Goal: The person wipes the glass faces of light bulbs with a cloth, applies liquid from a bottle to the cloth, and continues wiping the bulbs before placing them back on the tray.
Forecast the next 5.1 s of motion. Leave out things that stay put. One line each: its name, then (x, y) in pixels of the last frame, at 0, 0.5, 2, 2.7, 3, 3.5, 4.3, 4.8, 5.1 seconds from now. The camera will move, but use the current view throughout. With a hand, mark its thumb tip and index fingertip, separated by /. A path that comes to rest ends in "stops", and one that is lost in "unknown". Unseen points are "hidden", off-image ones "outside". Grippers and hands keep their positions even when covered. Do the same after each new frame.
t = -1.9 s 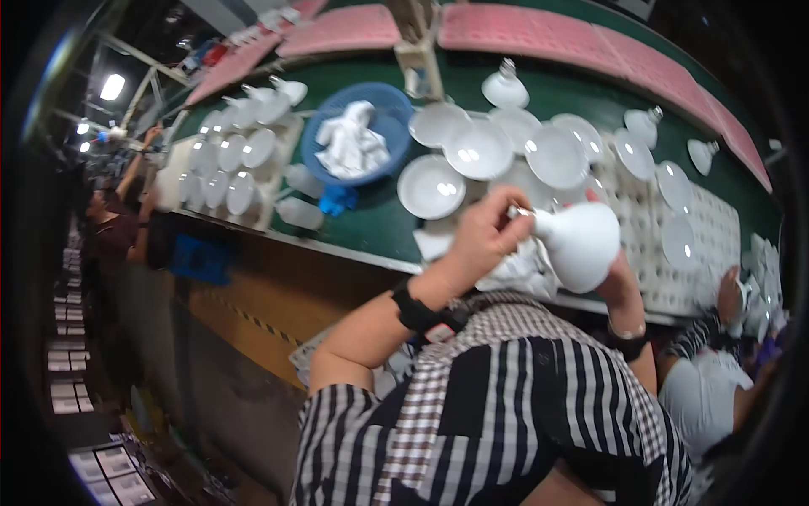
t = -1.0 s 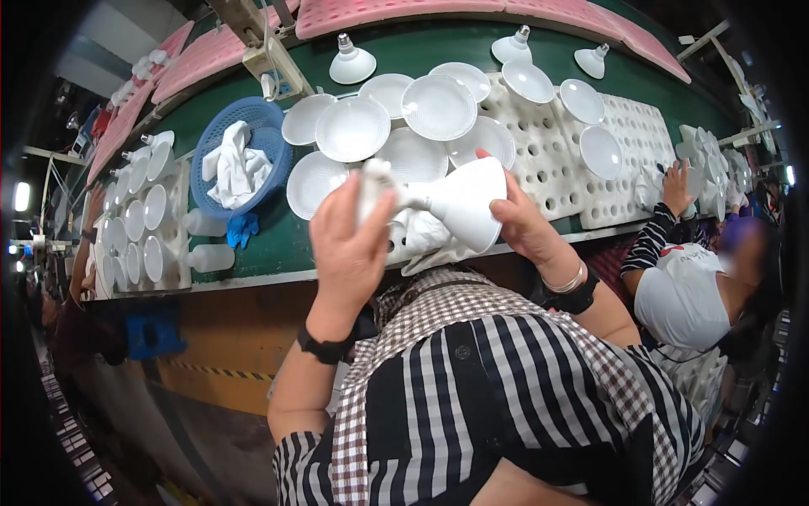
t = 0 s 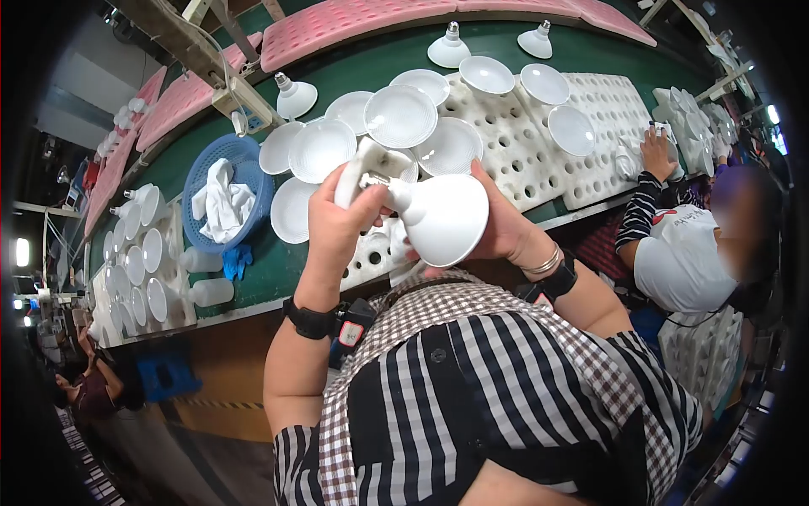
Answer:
white reflector light bulb: (439, 215) (449, 178) (462, 151) (399, 49) (332, 54) (326, 77) (315, 64) stops
white reflector light bulb: (450, 145) (450, 145) (450, 145) (450, 145) (450, 145) (453, 143) (480, 149) (477, 164) (475, 165)
small folded white wiping pad: (369, 167) (370, 128) (389, 116) (331, 42) (309, 34) (303, 57) (496, 97) (459, 118) (453, 106)
left hand: (385, 189)/(376, 165) (375, 158)/(374, 128) (395, 137)/(386, 116) (337, 40)/(336, 39) (315, 42)/(300, 39) (313, 63)/(295, 62) (468, 148)/(491, 114) (443, 171)/(461, 140) (437, 147)/(453, 117)
right hand: (479, 157)/(414, 193) (498, 167)/(449, 152) (504, 149)/(454, 133) (491, 147)/(488, 108) (502, 160)/(500, 142) (452, 161)/(452, 138) (458, 157)/(459, 126) (462, 173)/(461, 142) (458, 172)/(456, 135)

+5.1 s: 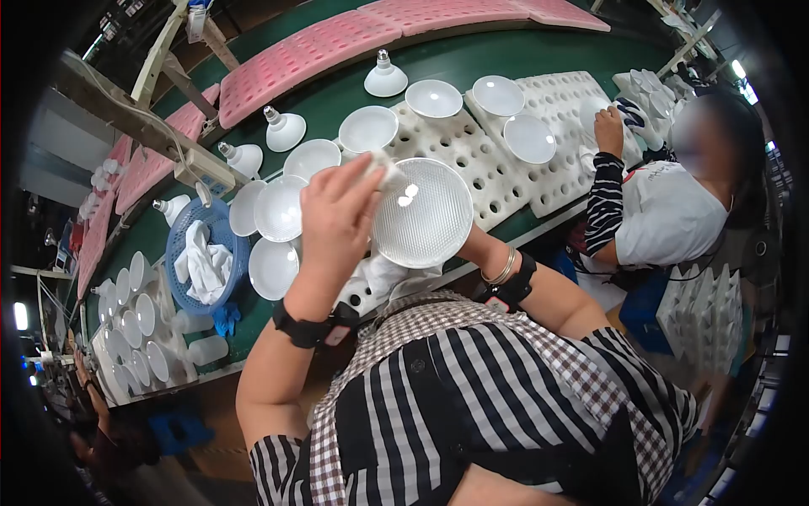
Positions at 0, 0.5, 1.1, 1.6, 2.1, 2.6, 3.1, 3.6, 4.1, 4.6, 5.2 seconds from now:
white reflector light bulb: (421, 213) (429, 214) (415, 204) (431, 207) (427, 207) (434, 205) (438, 228) (433, 236) (454, 217) (515, 205) (488, 197)
small folded white wiping pad: (383, 170) (392, 173) (458, 230) (425, 199) (433, 225) (435, 220) (383, 178) (407, 173) (374, 181) (445, 140) (435, 200)
large white cloth: (389, 275) (389, 275) (389, 275) (389, 275) (389, 275) (389, 275) (389, 275) (389, 275) (389, 275) (389, 275) (420, 263)
left hand: (379, 206)/(388, 176) (389, 213)/(400, 186) (432, 253)/(458, 231) (411, 241)/(432, 216) (411, 244)/(424, 215) (417, 248)/(430, 223) (382, 194)/(382, 170) (413, 210)/(424, 182) (376, 195)/(375, 176) (449, 164)/(452, 143) (414, 251)/(411, 233)
right hand: (408, 219)/(403, 180) (416, 223)/(410, 188) (417, 224)/(405, 193) (408, 228)/(402, 186) (416, 221)/(406, 187) (426, 208)/(421, 186) (424, 221)/(420, 200) (419, 231)/(415, 213) (444, 203)/(425, 183) (495, 209)/(493, 182) (472, 210)/(471, 191)

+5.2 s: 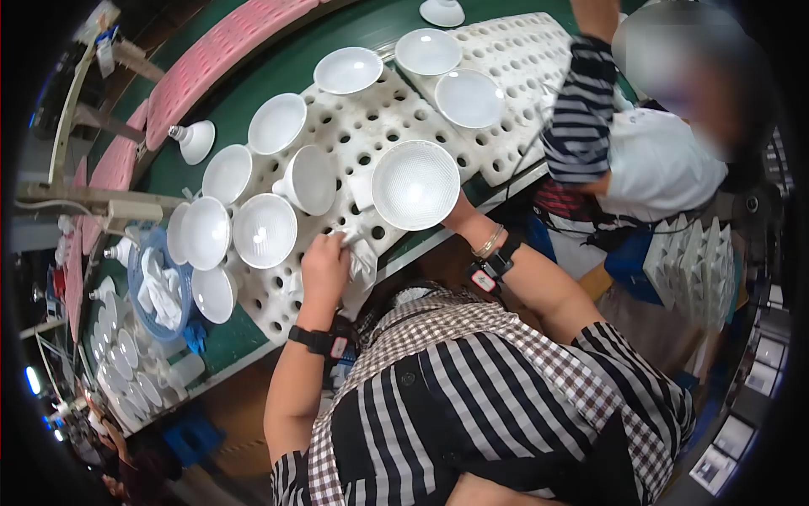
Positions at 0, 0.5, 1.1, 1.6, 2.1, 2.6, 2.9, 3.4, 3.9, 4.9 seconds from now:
white reflector light bulb: (416, 185) (386, 202) (353, 163) (342, 176) (336, 174) (349, 179) (324, 158) (332, 142) (349, 155) (330, 151)
large white cloth: (356, 263) (265, 258) (79, 317) (251, 182) (222, 123) (255, 199) (255, 166) (268, 160) (277, 149) (308, 189)
left hand: (347, 252)/(340, 233) (371, 189)/(369, 162) (339, 202)/(339, 166) (257, 167)/(257, 158) (346, 202)/(365, 169) (257, 200)/(257, 184) (257, 170)/(254, 148) (277, 151)/(274, 138) (301, 151)/(291, 141) (264, 176)/(261, 164)
right hand: (407, 195)/(405, 172) (366, 214)/(359, 189) (341, 210)/(325, 178) (335, 198)/(312, 164) (326, 213)/(301, 181) (344, 194)/(326, 159) (351, 184)/(338, 136) (345, 168)/(337, 133) (353, 170)/(334, 108) (350, 137)/(340, 93)

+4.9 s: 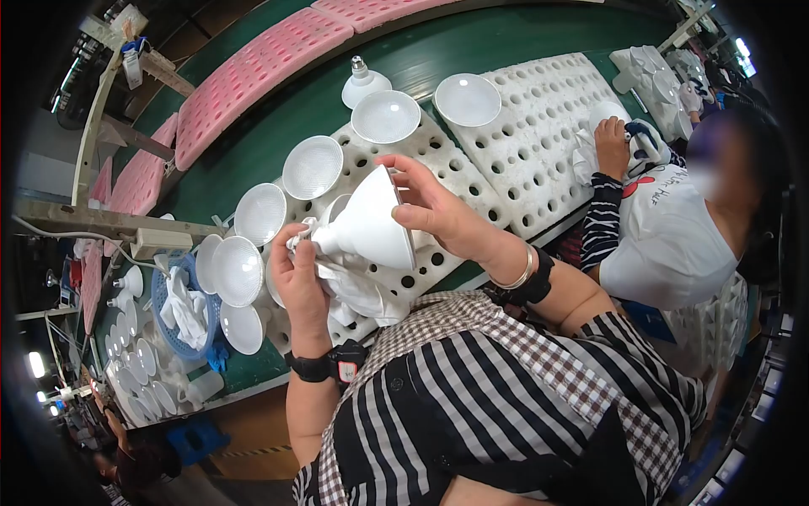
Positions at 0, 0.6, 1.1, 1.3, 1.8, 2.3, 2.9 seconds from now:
white reflector light bulb: (370, 224) (383, 213) (400, 232) (403, 219) (378, 216) (410, 195) (460, 181)
large white cloth: (354, 285) (324, 239) (343, 237) (298, 234) (333, 244) (308, 183) (389, 274)
left hand: (301, 240)/(298, 225) (284, 241)/(268, 210) (290, 190)/(305, 199) (246, 203)/(245, 192) (308, 180)/(307, 178) (377, 207)/(364, 173) (393, 280)/(393, 271)
right hand: (394, 227)/(380, 159) (399, 238)/(392, 149) (417, 181)/(379, 205) (431, 163)/(383, 193) (402, 236)/(403, 165) (407, 240)/(415, 148) (480, 220)/(492, 135)

